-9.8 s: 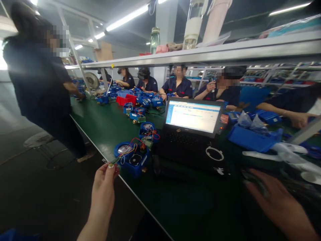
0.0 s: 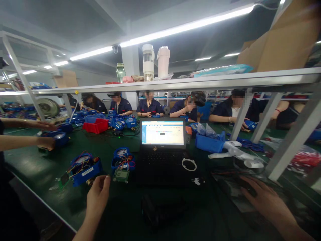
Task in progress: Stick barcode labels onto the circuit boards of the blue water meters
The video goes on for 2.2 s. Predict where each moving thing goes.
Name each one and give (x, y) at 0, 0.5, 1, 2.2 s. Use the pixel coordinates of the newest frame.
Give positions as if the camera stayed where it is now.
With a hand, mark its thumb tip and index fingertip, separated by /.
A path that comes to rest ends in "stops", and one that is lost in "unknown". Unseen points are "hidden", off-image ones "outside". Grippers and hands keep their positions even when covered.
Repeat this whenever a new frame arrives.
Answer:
black handheld barcode scanner: (160, 211) (160, 211) (160, 211) (137, 191)
black computer mouse: (248, 186) (249, 187) hidden (238, 189)
left hand: (109, 177)/(108, 179) (113, 175)/(114, 178) (115, 176)/(115, 183) (112, 174)/(111, 180)

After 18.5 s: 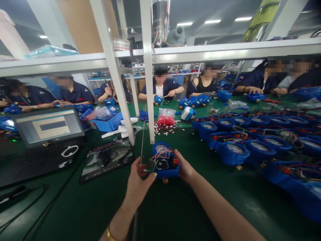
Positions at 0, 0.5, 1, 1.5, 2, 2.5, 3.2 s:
blue water meter with wired circuit board: (165, 163) (164, 161) (164, 161) (161, 159) (152, 151) (151, 152) hidden
white strip of barcode labels: (122, 131) (122, 131) (122, 131) (122, 131) (122, 131) (122, 130) (96, 141)
left hand: (154, 171)/(140, 159) (138, 154)/(147, 160) (138, 153)/(147, 160) (137, 152)/(145, 158) (141, 162)/(131, 147) (121, 129)/(119, 128) (85, 134)/(83, 139)
right hand: (174, 149)/(163, 157) (178, 163)/(172, 161) (178, 163)/(171, 161) (174, 160)/(169, 159) (169, 148)/(161, 150) (167, 148)/(161, 150) unknown

